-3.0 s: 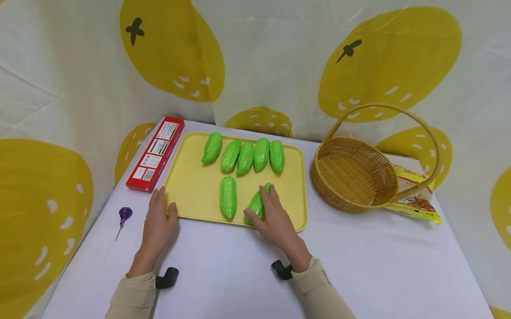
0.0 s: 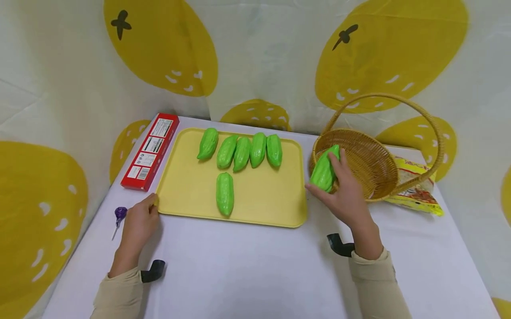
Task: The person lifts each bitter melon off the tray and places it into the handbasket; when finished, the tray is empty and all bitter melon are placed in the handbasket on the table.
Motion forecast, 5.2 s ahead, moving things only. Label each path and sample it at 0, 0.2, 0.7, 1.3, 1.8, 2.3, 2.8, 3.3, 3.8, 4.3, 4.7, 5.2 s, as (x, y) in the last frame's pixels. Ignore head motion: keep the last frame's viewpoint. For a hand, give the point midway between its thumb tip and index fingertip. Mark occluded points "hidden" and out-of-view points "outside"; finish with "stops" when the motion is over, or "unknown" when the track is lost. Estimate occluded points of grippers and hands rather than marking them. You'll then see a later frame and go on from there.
green bitter melon: (325, 169) (332, 166) (344, 162) (345, 163) (348, 168) (348, 172) (352, 174) (352, 178) stops
right hand: (324, 169) (331, 165) (348, 160) (347, 156) (349, 161) (349, 168) (354, 172) (355, 165) (336, 152) (290, 159) (263, 169) (234, 183)

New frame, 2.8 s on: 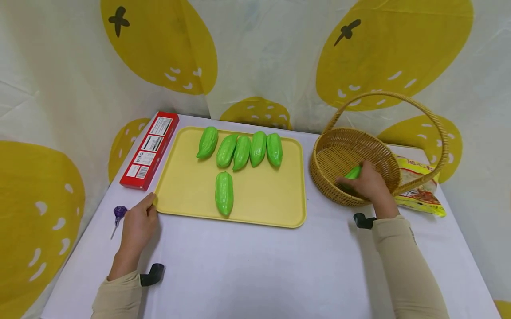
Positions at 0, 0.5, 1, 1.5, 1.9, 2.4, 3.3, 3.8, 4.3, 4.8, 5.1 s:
green bitter melon: (224, 193) (224, 193) (224, 193) (224, 193) (224, 193) (224, 193) (224, 192) (223, 191) (223, 192) (225, 188) (231, 183)
right hand: (356, 171) (357, 165) (337, 152) (290, 160) (262, 169) (233, 183) (219, 190) (219, 191) (219, 190) (223, 186) (229, 180)

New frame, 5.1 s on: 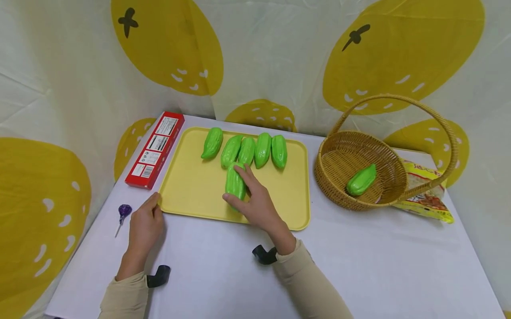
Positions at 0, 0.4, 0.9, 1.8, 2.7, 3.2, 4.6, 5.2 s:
green bitter melon: (235, 183) (246, 176) (273, 167) (313, 162) (336, 162) (343, 163) (344, 167) (343, 169)
right hand: (234, 181) (246, 173) (275, 161) (317, 156) (342, 155) (350, 153) (347, 158) (347, 161)

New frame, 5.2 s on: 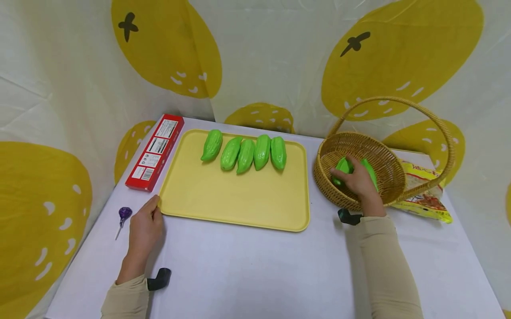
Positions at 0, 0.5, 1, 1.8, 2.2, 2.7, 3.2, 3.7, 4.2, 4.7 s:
right hand: (346, 162) (349, 160) (349, 147) (335, 145) (322, 147) (299, 152) (286, 154) (283, 154) (286, 154) (288, 154)

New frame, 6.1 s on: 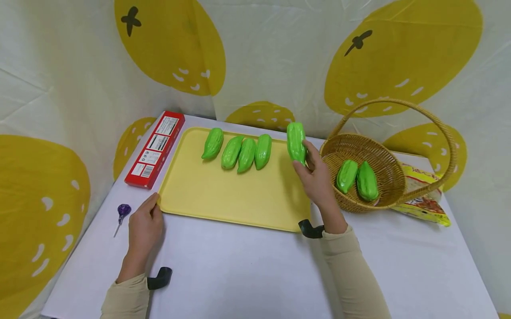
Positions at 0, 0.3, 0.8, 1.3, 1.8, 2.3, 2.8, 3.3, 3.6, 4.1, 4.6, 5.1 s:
green bitter melon: (296, 144) (306, 146) (323, 150) (335, 154) (339, 158) (337, 158) (333, 159) (332, 161) stops
right hand: (304, 150) (313, 153) (330, 157) (342, 161) (347, 160) (345, 160) (341, 160) (338, 162) (337, 163) (334, 158) (326, 151) (307, 149)

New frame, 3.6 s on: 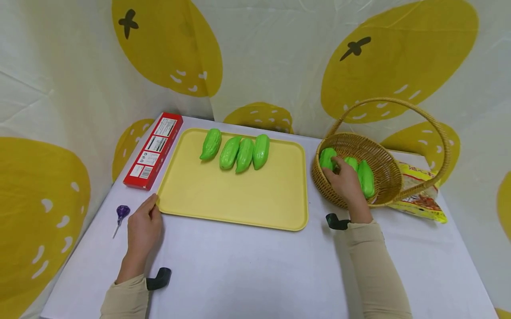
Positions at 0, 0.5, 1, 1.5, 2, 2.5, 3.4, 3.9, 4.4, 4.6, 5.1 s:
right hand: (334, 162) (331, 157) (323, 150) (304, 148) (285, 151) (276, 155) (264, 157) (261, 154) (262, 153) (263, 153) (267, 156)

